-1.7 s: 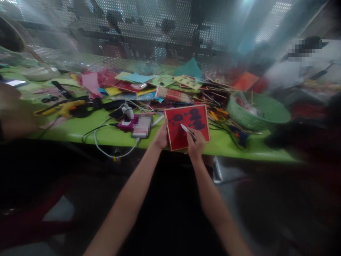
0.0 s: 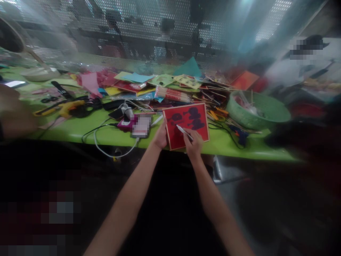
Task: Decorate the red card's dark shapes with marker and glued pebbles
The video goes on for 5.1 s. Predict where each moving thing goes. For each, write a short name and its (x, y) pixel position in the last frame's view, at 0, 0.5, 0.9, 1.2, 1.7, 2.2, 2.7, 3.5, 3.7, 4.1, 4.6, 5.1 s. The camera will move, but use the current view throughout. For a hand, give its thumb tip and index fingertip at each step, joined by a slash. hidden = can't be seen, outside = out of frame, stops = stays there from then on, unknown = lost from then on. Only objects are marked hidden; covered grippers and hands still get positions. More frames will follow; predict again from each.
right hand: (184, 132)/(182, 129) (184, 133)/(181, 129) (188, 132)/(185, 128) (191, 131)/(188, 128) stops

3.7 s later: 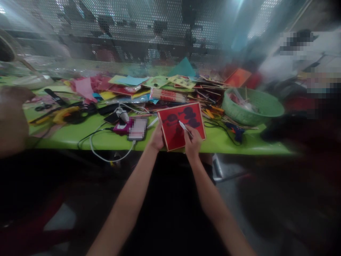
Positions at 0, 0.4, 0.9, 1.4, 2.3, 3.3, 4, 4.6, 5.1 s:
white marker pen: (186, 129) (184, 129) (186, 130) (186, 130) (184, 130) (184, 130) (179, 131) (179, 131) (183, 130)
right hand: (186, 130)/(184, 126) (185, 130)/(183, 126) (187, 131)/(184, 128) (186, 130)/(184, 126) (184, 131)/(182, 127) (184, 131)/(182, 126) (179, 132)/(177, 127) (179, 132)/(177, 127) (183, 130)/(181, 127)

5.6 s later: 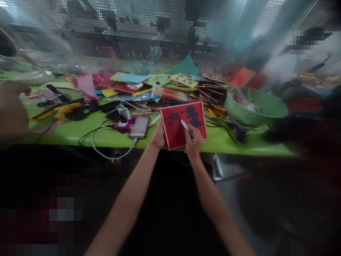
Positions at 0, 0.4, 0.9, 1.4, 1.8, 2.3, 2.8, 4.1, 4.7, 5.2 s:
red card with dark shapes: (184, 125) (184, 125) (183, 125) (183, 125) (184, 125) (183, 126) (184, 126) (177, 127) stops
white marker pen: (187, 128) (185, 129) (187, 128) (186, 128) (187, 128) (187, 128) (199, 120) (187, 113) stops
left hand: (164, 116)/(177, 116) (164, 116)/(176, 116) (165, 116)/(176, 116) (164, 117)/(177, 116) (164, 117)/(177, 116) (165, 116)/(176, 116) (164, 115)/(175, 114) (160, 117)/(170, 119) stops
right hand: (187, 129)/(186, 125) (185, 130)/(183, 126) (187, 130)/(186, 126) (186, 130)/(185, 126) (187, 130)/(186, 126) (187, 130)/(186, 126) (198, 120)/(200, 118) (186, 111)/(187, 113) stops

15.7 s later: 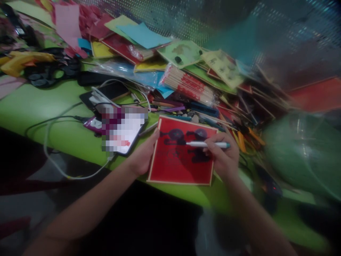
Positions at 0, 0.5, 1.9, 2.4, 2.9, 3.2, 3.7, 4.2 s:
white marker pen: (208, 144) (208, 143) (207, 143) (207, 143) (202, 144) (200, 143) stops
right hand: (207, 141)/(208, 143) (208, 141)/(209, 142) (207, 140)/(207, 141) (206, 140)/(207, 142) (200, 142)/(201, 142) (198, 142)/(199, 142) stops

